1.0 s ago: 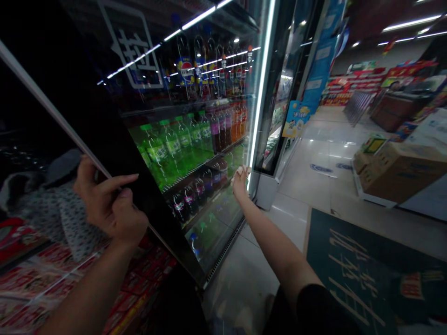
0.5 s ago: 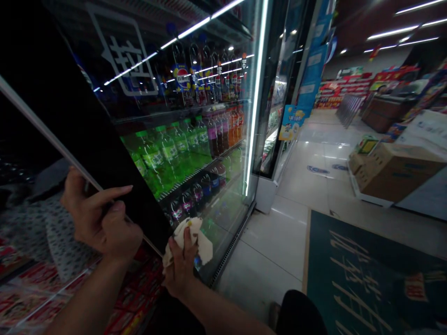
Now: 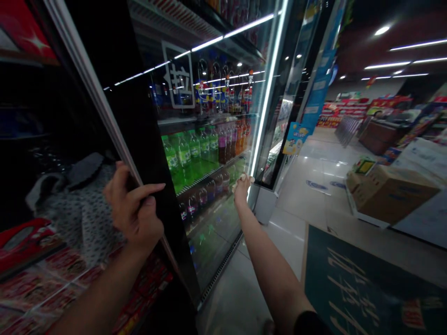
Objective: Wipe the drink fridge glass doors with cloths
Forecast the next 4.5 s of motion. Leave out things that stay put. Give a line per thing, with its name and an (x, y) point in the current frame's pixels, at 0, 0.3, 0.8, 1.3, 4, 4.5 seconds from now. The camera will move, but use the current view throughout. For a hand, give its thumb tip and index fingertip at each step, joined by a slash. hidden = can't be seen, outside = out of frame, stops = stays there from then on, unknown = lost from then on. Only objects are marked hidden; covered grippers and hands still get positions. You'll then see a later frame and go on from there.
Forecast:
cream polka-dot cloth: (242, 183) (200, 232) (240, 184) (198, 186) (240, 148) (230, 193)
left hand: (152, 200)/(160, 188) (153, 200)/(162, 188) (151, 199)/(162, 188) (150, 200)/(161, 188) (148, 201)/(150, 199) (148, 202)/(151, 199)
right hand: (239, 180)/(242, 171) (187, 240)/(192, 218) (238, 174)/(238, 164) (184, 205)/(171, 191) (230, 145)/(234, 131) (222, 204)/(220, 190)

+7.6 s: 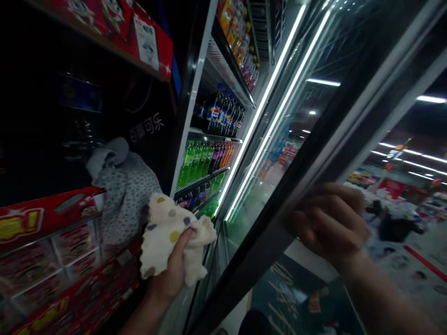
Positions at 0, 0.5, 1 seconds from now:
cream polka-dot cloth: (173, 237) (268, 204) (310, 207)
glass fridge door: (300, 158) (337, 171) (366, 182)
left hand: (189, 227)/(185, 220) (264, 207)/(264, 190) (303, 198)/(298, 201)

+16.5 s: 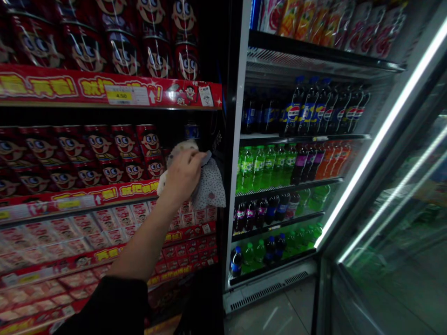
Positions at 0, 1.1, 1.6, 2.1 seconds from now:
gray patterned cloth: (204, 177) (203, 159) (343, 222) hidden
left hand: (199, 164)/(205, 155) (189, 142)/(187, 139) (339, 220)/(317, 204) unknown

